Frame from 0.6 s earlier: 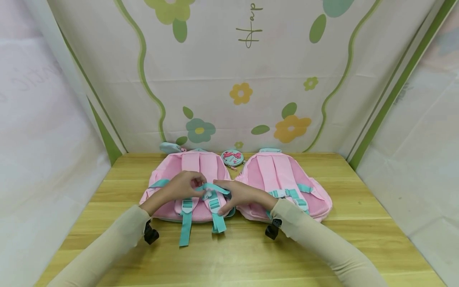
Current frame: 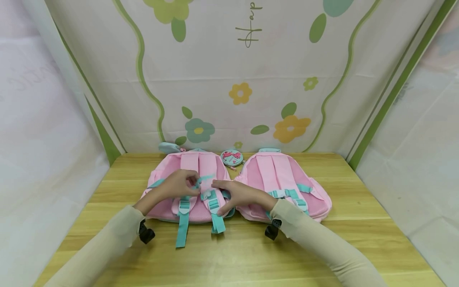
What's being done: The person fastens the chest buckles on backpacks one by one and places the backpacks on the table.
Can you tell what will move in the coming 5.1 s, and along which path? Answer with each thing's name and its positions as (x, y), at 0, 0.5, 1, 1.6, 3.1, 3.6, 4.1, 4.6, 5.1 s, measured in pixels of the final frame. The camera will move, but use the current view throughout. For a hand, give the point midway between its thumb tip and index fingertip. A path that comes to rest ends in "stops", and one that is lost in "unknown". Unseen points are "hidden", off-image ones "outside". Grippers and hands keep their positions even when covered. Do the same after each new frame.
left hand: (198, 191) (193, 189) (190, 192) (191, 195) (187, 188) (184, 186) stops

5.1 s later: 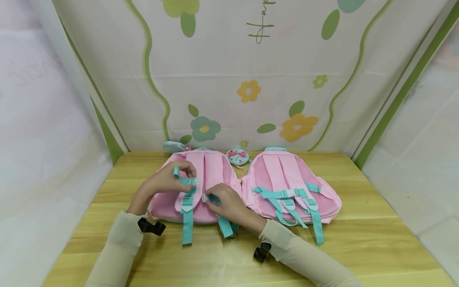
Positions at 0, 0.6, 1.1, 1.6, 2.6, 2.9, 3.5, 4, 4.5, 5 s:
right hand: (204, 200) (204, 199) (205, 193) (206, 181) (209, 175) stops

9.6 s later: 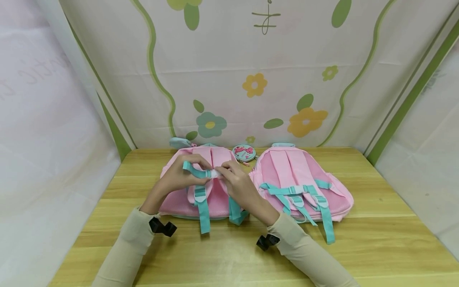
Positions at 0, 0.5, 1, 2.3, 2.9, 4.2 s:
left hand: (209, 175) (209, 176) (207, 179) (207, 190) (206, 193) (206, 195)
right hand: (216, 173) (216, 174) (215, 176) (212, 189) (212, 191) (213, 194)

